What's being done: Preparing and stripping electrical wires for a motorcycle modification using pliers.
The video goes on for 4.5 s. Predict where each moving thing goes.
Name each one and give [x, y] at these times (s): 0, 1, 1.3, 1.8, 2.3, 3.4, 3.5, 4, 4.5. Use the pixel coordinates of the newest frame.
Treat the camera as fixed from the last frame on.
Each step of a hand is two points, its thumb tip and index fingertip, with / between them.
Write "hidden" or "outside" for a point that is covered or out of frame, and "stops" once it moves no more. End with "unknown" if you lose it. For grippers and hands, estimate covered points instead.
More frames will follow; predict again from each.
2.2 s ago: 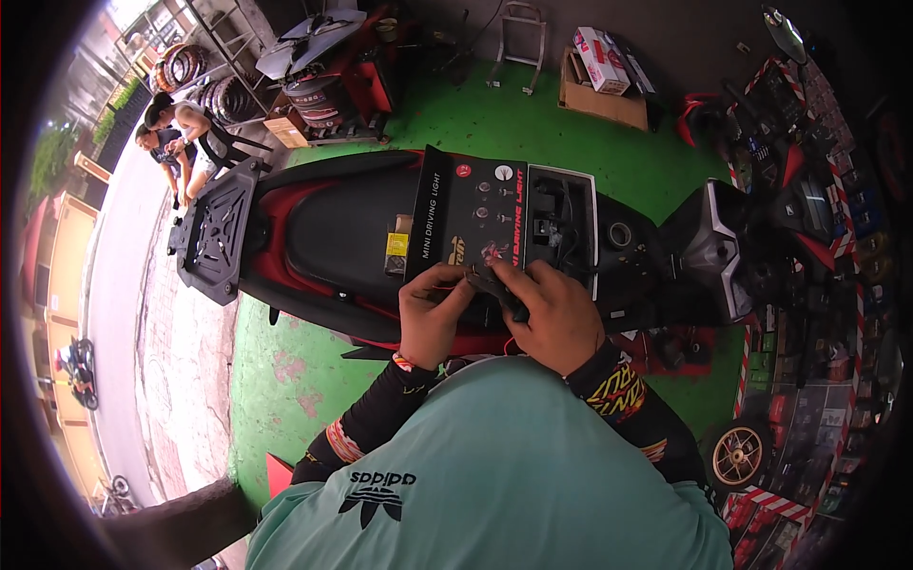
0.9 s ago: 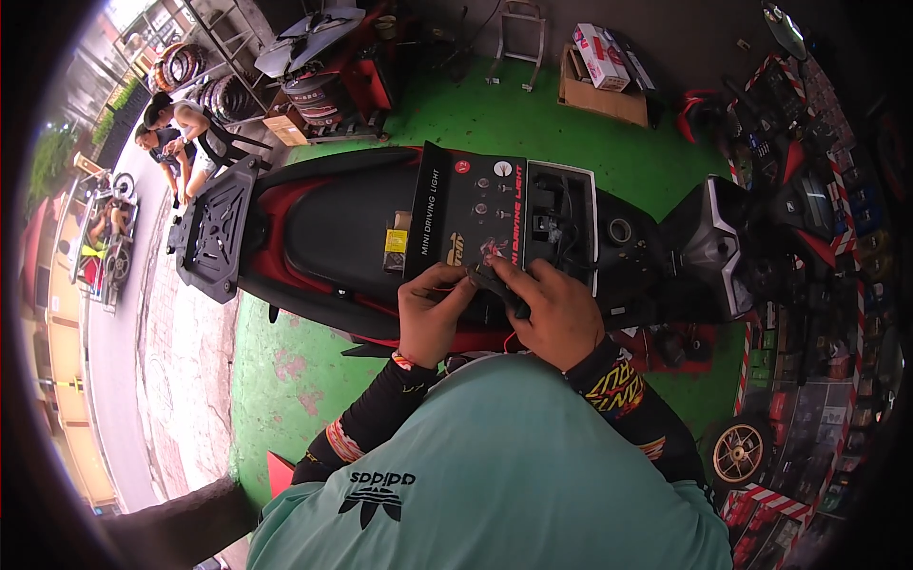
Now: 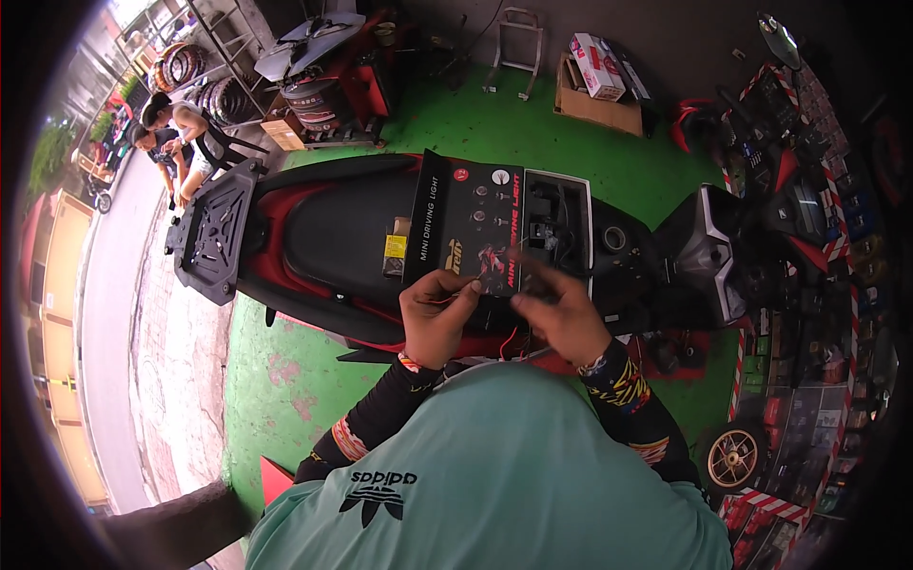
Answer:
teal-handled wire stripping pliers: [535, 282] [606, 274] [613, 300] [520, 320] [492, 316] [548, 294] [545, 296] [535, 292] [627, 259]
black light driver module with cable: [489, 312] [498, 314] [498, 314] [477, 310] [471, 308] [515, 288] [512, 288] [504, 283] [503, 278]
left hand: [471, 286]/[472, 286] [433, 275]/[435, 272] [427, 269]/[430, 265] [434, 258]/[437, 250] [438, 256]/[444, 246] [505, 295]/[504, 238] [498, 290]/[501, 250] [469, 262]/[465, 261] [446, 242]/[439, 233]
right hand: [538, 292]/[536, 248] [593, 293]/[615, 243] [592, 314]/[600, 283] [514, 332]/[519, 295] [503, 337]/[508, 297] [533, 309]/[550, 270] [532, 310]/[545, 270] [524, 311]/[532, 269] [599, 268]/[625, 245]

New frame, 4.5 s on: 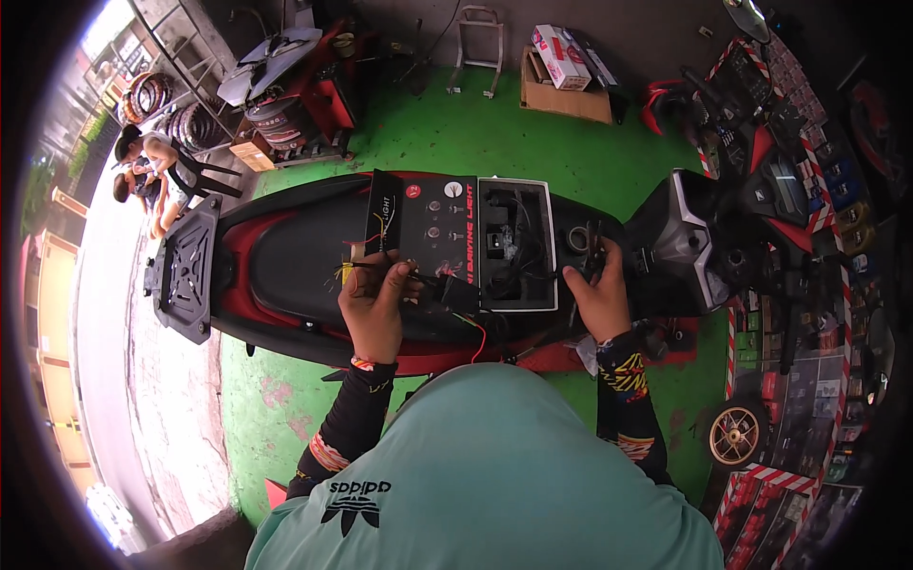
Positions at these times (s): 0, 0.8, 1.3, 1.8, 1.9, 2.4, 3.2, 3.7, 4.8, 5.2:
teal-handled wire stripping pliers: [593, 259] [569, 225] [571, 229] [579, 236] [583, 238] [577, 233] stops
black light driver module with cable: [461, 295] [436, 290] [431, 292] [426, 288] [427, 289] [427, 289] [439, 295] [460, 304] [526, 277] [504, 262]
left hand: [399, 265]/[393, 256] [361, 264]/[355, 256] [357, 265]/[351, 242] [357, 262]/[350, 237] [359, 262]/[346, 234] [360, 261]/[348, 234] [363, 272]/[350, 241] [381, 282]/[369, 247] [412, 359]/[409, 338] [376, 319]/[361, 264]
right hand: [564, 272]/[591, 245] [564, 245]/[582, 206] [567, 251]/[582, 214] [578, 261]/[600, 223] [590, 263]/[613, 228] [553, 300]/[567, 269] [452, 323]/[453, 280] [474, 333]/[476, 295] [521, 302]/[539, 268] [497, 282]/[518, 255]

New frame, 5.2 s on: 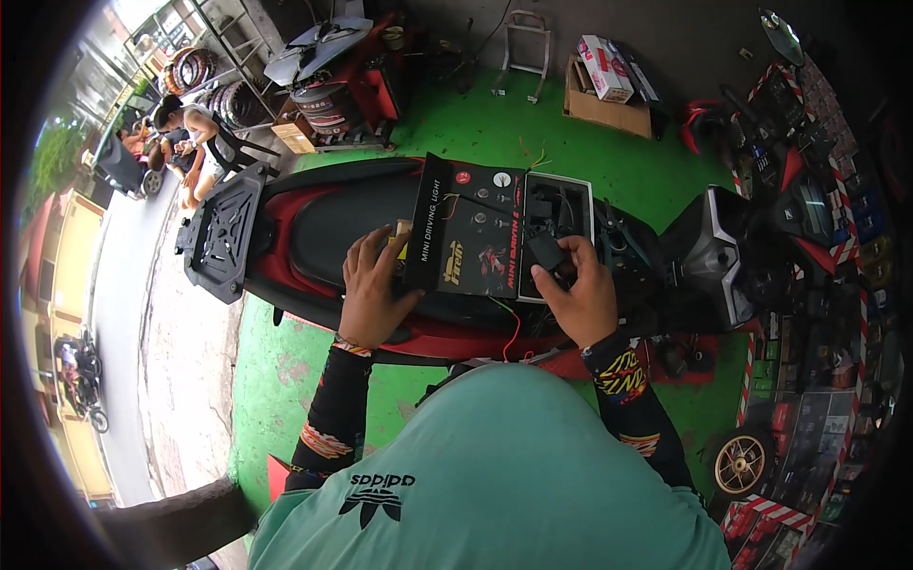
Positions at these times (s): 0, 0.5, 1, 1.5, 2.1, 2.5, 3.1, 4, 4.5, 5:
black light driver module with cable: [546, 252] [547, 249] [552, 248] [559, 251] [571, 245] [576, 253] [578, 263] [537, 242] [537, 258] [537, 260]
black relay with multicoloured wires: hidden hidden hidden [477, 257] [454, 228] [437, 207] [471, 272] [426, 233] [418, 242] [453, 256]
mini driving light box with hinged lid: [509, 231] [513, 231] [518, 227] [531, 228] [519, 229] stops
left hand: [415, 296]/[408, 239] [434, 278]/[419, 243] [454, 270]/[442, 239] [493, 278]/[485, 222] [487, 247]/[474, 211] [450, 223]/[411, 164] [476, 318]/[465, 228] [435, 257]/[395, 207] [435, 264]/[390, 211] [461, 276]/[411, 224]
right hand: [538, 271]/[560, 247] [538, 267]/[564, 246] [544, 267]/[566, 250] [567, 258]/[577, 246] [576, 257]/[585, 233] [586, 259]/[598, 231] [569, 288]/[585, 244] [520, 242]/[545, 230] [527, 265]/[530, 253] [525, 259]/[513, 241]

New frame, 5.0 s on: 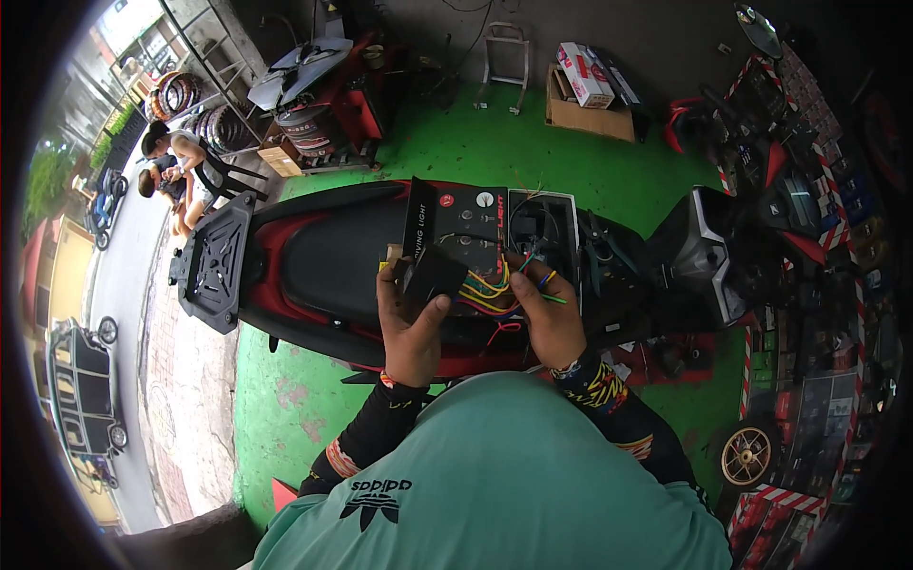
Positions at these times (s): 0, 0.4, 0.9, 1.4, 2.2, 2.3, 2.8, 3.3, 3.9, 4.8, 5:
teal-handled wire stripping pliers: [602, 248] [602, 248] [602, 248] [600, 249] [616, 275] [565, 281] [541, 260] [558, 268] [549, 281] [541, 292] [530, 306]
black relay with multicoloured wires: [439, 279] [452, 302] [444, 278] [445, 275] [452, 283] [452, 282] [461, 291] [463, 291] [480, 292] [502, 299] [502, 301]
left hand: [448, 299]/[397, 250] [464, 323]/[447, 274] [460, 286]/[455, 277] [447, 276]/[437, 256] [450, 282]/[431, 257] [452, 283]/[433, 258] [456, 291]/[443, 267] [449, 285]/[428, 255] [491, 325]/[482, 302] [480, 306]/[492, 287] [483, 316]/[496, 300]
right hand: [510, 278]/[498, 261] [517, 268]/[510, 259] [537, 259]/[533, 250] [593, 270]/[623, 243] [581, 292]/[587, 262] [535, 298]/[543, 274] [504, 282]/[515, 268] [514, 295]/[518, 279] [507, 305]/[502, 292] [535, 321]/[550, 268] [536, 328]/[547, 271]

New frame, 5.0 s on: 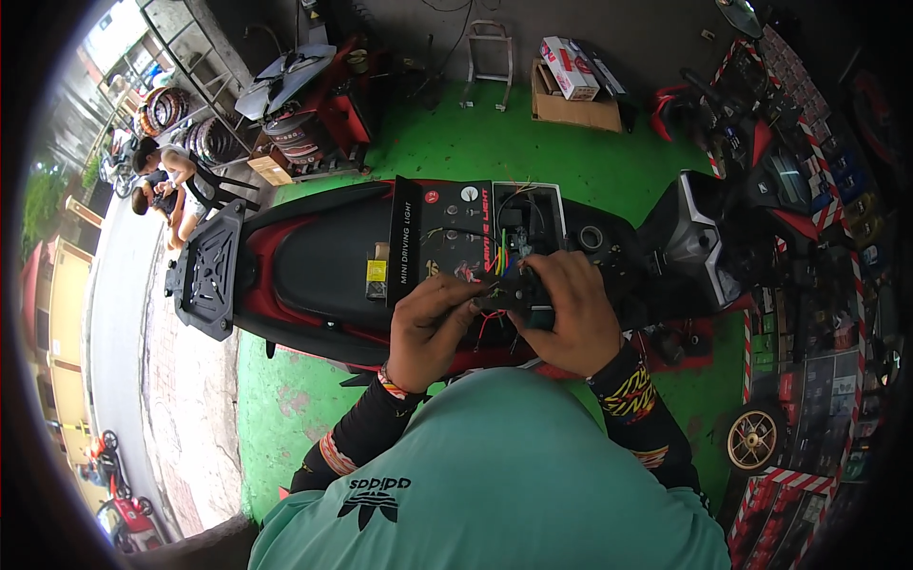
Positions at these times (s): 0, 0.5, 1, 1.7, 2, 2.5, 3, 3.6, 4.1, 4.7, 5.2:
teal-handled wire stripping pliers: [516, 295] [506, 301] [503, 300] [499, 302] [499, 301] [509, 295] [508, 310] [511, 306] [506, 304] [512, 308] [586, 270]
black relay with multicoloured wires: [488, 292] [485, 289] [487, 284] [489, 279] [487, 277] [487, 278] [486, 312] [487, 321] [482, 339] [486, 339] [480, 322]
left hand: [470, 308]/[482, 291] [464, 312]/[473, 295] [469, 307]/[473, 299] [469, 306]/[471, 301] [473, 303]/[474, 289] [491, 304]/[489, 292] [501, 322]/[485, 310] [501, 324]/[492, 308] [506, 320]/[459, 310] [511, 313]/[468, 315] [479, 288]/[430, 309]
right hand: [525, 317]/[532, 260] [522, 324]/[524, 259] [519, 322]/[523, 264] [522, 322]/[525, 271] [519, 320]/[524, 272] [521, 320]/[527, 269] [500, 340]/[499, 303] [505, 328]/[514, 295] [506, 357]/[486, 326] [506, 346]/[491, 311] [561, 295]/[558, 271]

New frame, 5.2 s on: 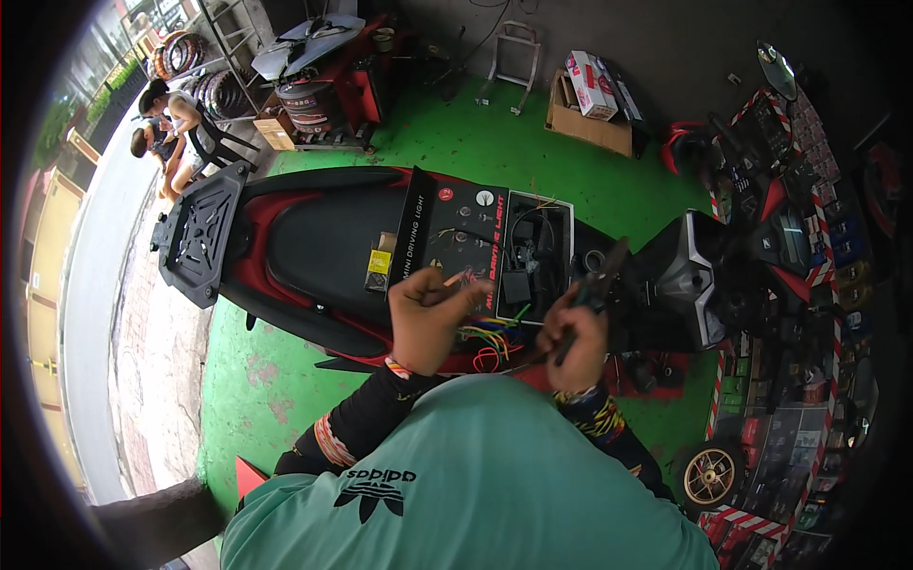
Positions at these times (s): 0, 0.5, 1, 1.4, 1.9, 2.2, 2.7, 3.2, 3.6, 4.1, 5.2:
teal-handled wire stripping pliers: [592, 296] [612, 299] [621, 307] [583, 324] [543, 323] [540, 357] [538, 365] [543, 363] [529, 374] [481, 364] [505, 397]
black relay with multicoloured wires: [482, 332] [461, 327] [464, 339] [480, 346] [500, 380] [501, 400] [502, 416] [491, 402] [486, 390] [453, 411] [461, 447]
left hand: [486, 297]/[434, 312] [460, 281]/[411, 293] [406, 287]/[403, 304] [401, 311]/[409, 326] [468, 400]/[483, 393] [488, 428]/[493, 412] [493, 451]/[500, 432] [491, 417]/[488, 406] [495, 420]/[481, 411] [463, 451]/[457, 433] [435, 473]/[416, 454]
right hand: [564, 317]/[564, 292] [592, 323]/[620, 282] [608, 331]/[643, 280] [556, 342]/[569, 286] [518, 362]/[514, 307] [518, 388]/[510, 329] [509, 404]/[493, 353] [509, 405]/[495, 354] [510, 408]/[493, 357] [473, 396]/[451, 363] [505, 430]/[475, 392]

